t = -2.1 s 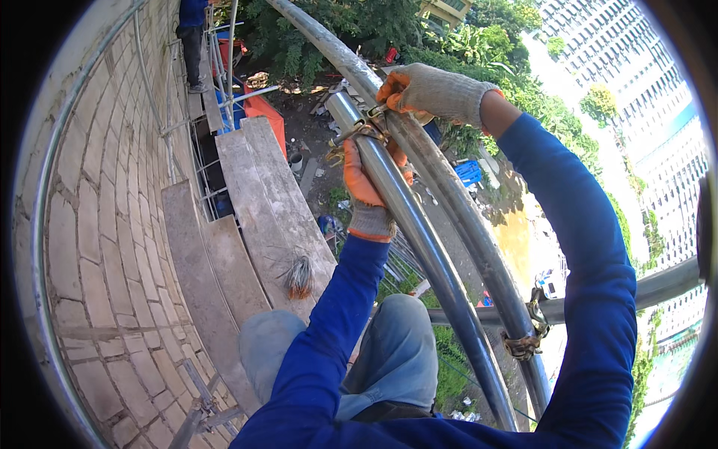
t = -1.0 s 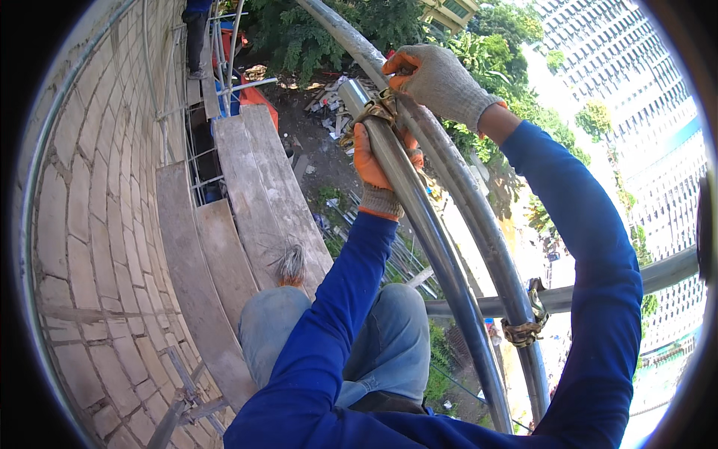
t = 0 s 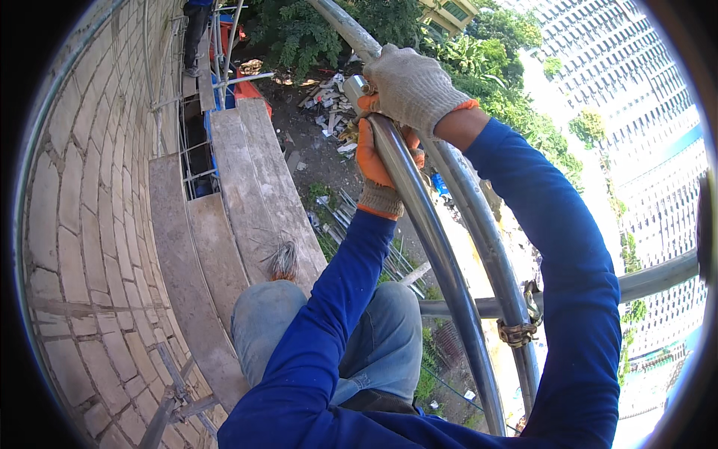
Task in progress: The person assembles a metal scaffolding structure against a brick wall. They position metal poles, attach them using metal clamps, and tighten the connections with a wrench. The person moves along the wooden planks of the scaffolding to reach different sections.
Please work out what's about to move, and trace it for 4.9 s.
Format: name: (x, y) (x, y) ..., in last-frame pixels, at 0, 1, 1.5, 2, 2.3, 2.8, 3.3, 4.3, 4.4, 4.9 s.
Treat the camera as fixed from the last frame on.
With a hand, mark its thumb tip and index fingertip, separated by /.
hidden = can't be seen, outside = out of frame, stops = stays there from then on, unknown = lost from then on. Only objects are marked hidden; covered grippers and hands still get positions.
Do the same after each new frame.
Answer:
shiny steel scaffold pole: (448, 269) (452, 271) (454, 270) (460, 271) (452, 270) (461, 263) (458, 262) (462, 432) (456, 423) (395, 343)
brass scaffold swivel clamp: (384, 108) (386, 106) (389, 103) (399, 104) (389, 106) stops
left hand: (355, 124)/(393, 111) (357, 123)/(398, 110) (356, 121)/(402, 109) (363, 123)/(407, 114) (356, 120)/(401, 111) (364, 121)/(384, 116) (353, 126)/(363, 117) (444, 181)/(485, 196) (451, 181)/(485, 196) (424, 149)/(445, 158)
right hand: (381, 102)/(382, 78) (401, 71)/(405, 66) (419, 65)/(411, 71) (434, 92)/(437, 76) (426, 72)/(427, 48) (350, 119)/(350, 106) (338, 110)/(330, 103) (310, 117)/(306, 100) (283, 213)/(283, 183) (591, 366)/(597, 351)

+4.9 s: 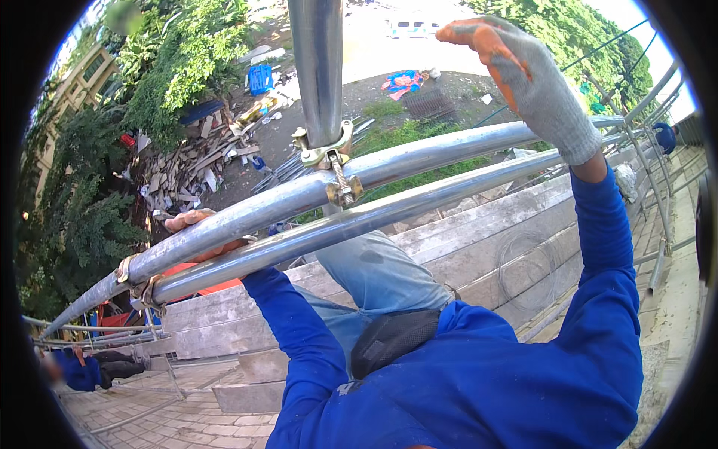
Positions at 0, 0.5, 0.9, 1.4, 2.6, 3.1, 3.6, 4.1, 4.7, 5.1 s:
shiny steel scaffold pole: (387, 211) (379, 215) (379, 213) (375, 217) (440, 226) stops
brass scaffold swivel clamp: hidden hidden hidden hidden (611, 140) (611, 140) (611, 140) (601, 142) (591, 144) (592, 146)
steel wrench: (163, 216) (171, 217) (174, 212) (184, 216) (344, 327) (636, 129) (652, 160) (584, 121) (577, 126) (576, 124)
left hand: (170, 237)/(173, 225) (175, 229)/(181, 235) (171, 238)/(175, 226) (180, 231)/(187, 227) (373, 356)/(363, 335) (662, 200)/(638, 153) (662, 181)/(657, 168) (593, 147)/(582, 119) (584, 145)/(575, 135) (589, 130)/(573, 140)
right hand: (466, 63)/(447, 42) (378, 96)/(394, 107) (379, 117)/(401, 138) (438, 113)/(451, 134) (436, 122)/(431, 129) (647, 72)/(611, 59) (635, 134)/(618, 133) (584, 152)/(586, 153) (592, 156)/(593, 157) (591, 154)/(587, 149)

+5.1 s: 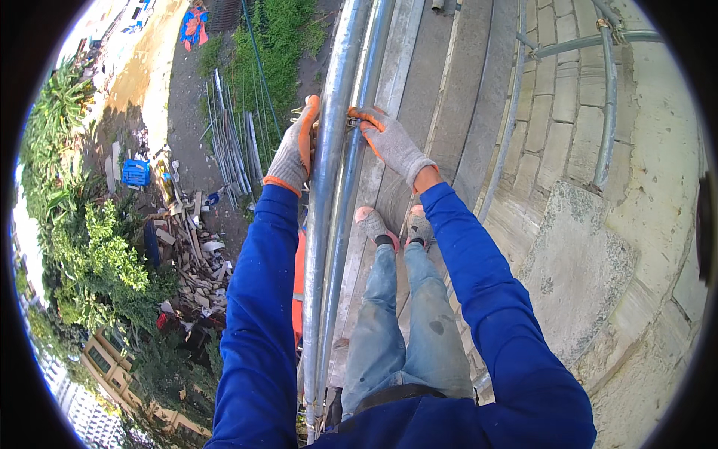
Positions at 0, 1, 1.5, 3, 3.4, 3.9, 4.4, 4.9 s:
shiny steel scaffold pole: (340, 224) (352, 200) (344, 210) (348, 208) (352, 212) (373, 208) (363, 203) (349, 207)
steel wrench: (297, 130) (291, 103) (304, 112) (306, 124) (301, 120) (283, 122) (265, 124) (300, 136)
left hand: (319, 106)/(322, 115) (305, 110)/(309, 113) (343, 153)/(307, 120) (342, 159)/(326, 139) (340, 154)/(318, 134) (333, 154)/(324, 136) (319, 161)/(275, 133) (335, 172)/(316, 167)
right hand: (360, 124)/(349, 114) (343, 131)/(348, 117) (342, 133)/(347, 126) (346, 141)/(340, 131) (331, 148)/(334, 138) (337, 150)/(339, 146) (339, 148)/(343, 133) (346, 141)/(350, 129)

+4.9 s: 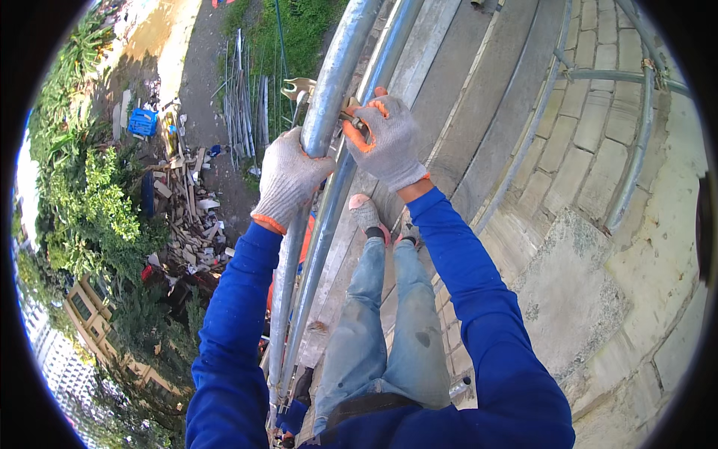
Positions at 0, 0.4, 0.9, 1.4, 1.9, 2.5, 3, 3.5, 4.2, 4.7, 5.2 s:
shiny steel scaffold pole: (329, 219) (364, 23) stops
brass scaffold swivel clamp: (342, 108) (346, 109) (347, 102) (342, 102) (358, 107) (343, 107) (343, 104) (342, 96) (344, 99) (339, 97) (338, 104)
steel wrench: (297, 114) (289, 119) (285, 96) (321, 99) (310, 90) (332, 103) (333, 95) (334, 91) (334, 90) (327, 90) (299, 113)
left hand: (329, 162)/(310, 152) (333, 158)/(301, 139) (351, 138)/(309, 102) (348, 140)/(326, 102) (353, 125)/(317, 85) (349, 134)/(338, 105) (350, 127)/(337, 103) (354, 124)/(337, 96) (353, 122)/(338, 101) (352, 121)/(335, 105) (346, 145)/(305, 123)
right hand: (348, 127)/(355, 115) (368, 115)/(373, 106) (361, 119)/(367, 103) (351, 116)/(360, 98) (382, 128)/(387, 114) (342, 120)/(350, 100) (345, 116)/(340, 92) (347, 114)/(356, 78) (344, 111)/(351, 72) (339, 109)/(345, 66) (446, 90)/(440, 86)

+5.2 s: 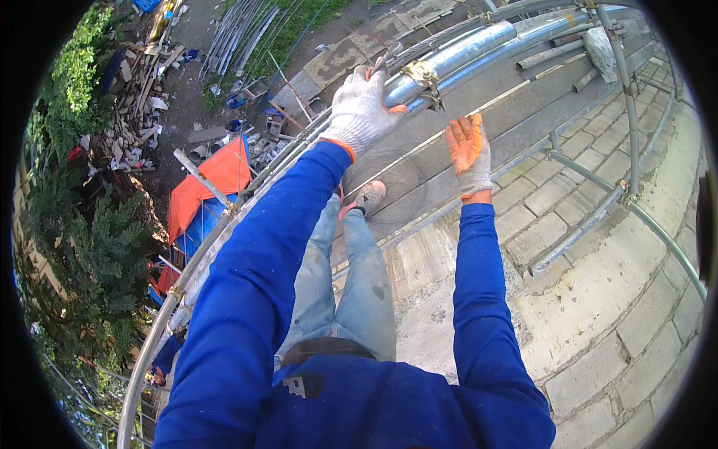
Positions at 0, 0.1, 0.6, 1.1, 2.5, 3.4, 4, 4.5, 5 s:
steel wrench: (379, 65) (324, 107) (222, 254) (199, 301) hidden (176, 240) (173, 238) hidden hidden
left hand: (398, 111)/(376, 75) (348, 146)/(324, 110) (244, 238)/(218, 230) (207, 311)/(200, 295) (208, 265)/(209, 257) (164, 280)/(163, 280) (182, 251)/(186, 247) stops
right hand: (480, 120)/(472, 113) (452, 122)/(434, 118) (338, 200)/(342, 192) (225, 308)/(220, 298) (171, 255)/(166, 252) (179, 240)/(184, 245) (183, 248)/(190, 248) (199, 242)/(207, 237) (197, 243)/(202, 234)

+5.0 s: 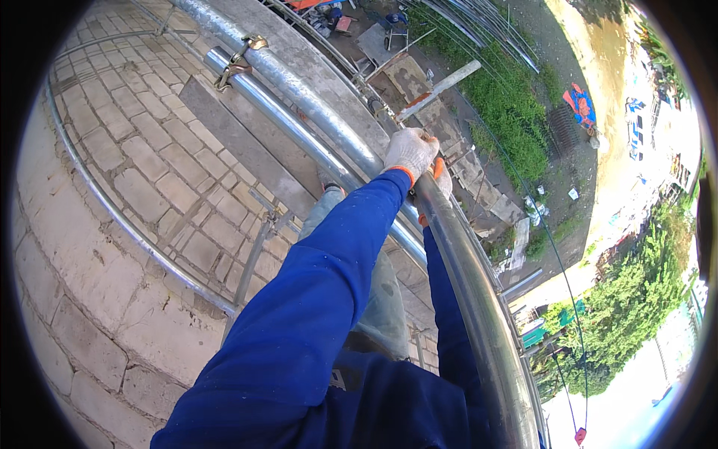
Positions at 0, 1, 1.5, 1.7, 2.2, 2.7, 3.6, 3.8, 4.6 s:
steel wrench: hidden hidden (468, 233) (466, 251) (461, 196) (450, 168) (422, 112) (426, 122) hidden
left hand: (435, 137)/(426, 142) (294, 217)/(287, 207) (368, 199)/(364, 179) (395, 171)/(397, 156) (393, 169)/(399, 160) (386, 175)/(396, 168) (378, 200)/(383, 191) (378, 198)/(385, 187) (371, 212)/(382, 190)
right hand: (425, 153)/(430, 157) (464, 153)/(456, 159) (466, 219)/(470, 220) (466, 216)/(465, 224) (472, 187)/(463, 189) (436, 150)/(438, 153) (422, 146)/(417, 144) (420, 148)/(419, 147) (427, 194)/(425, 196)

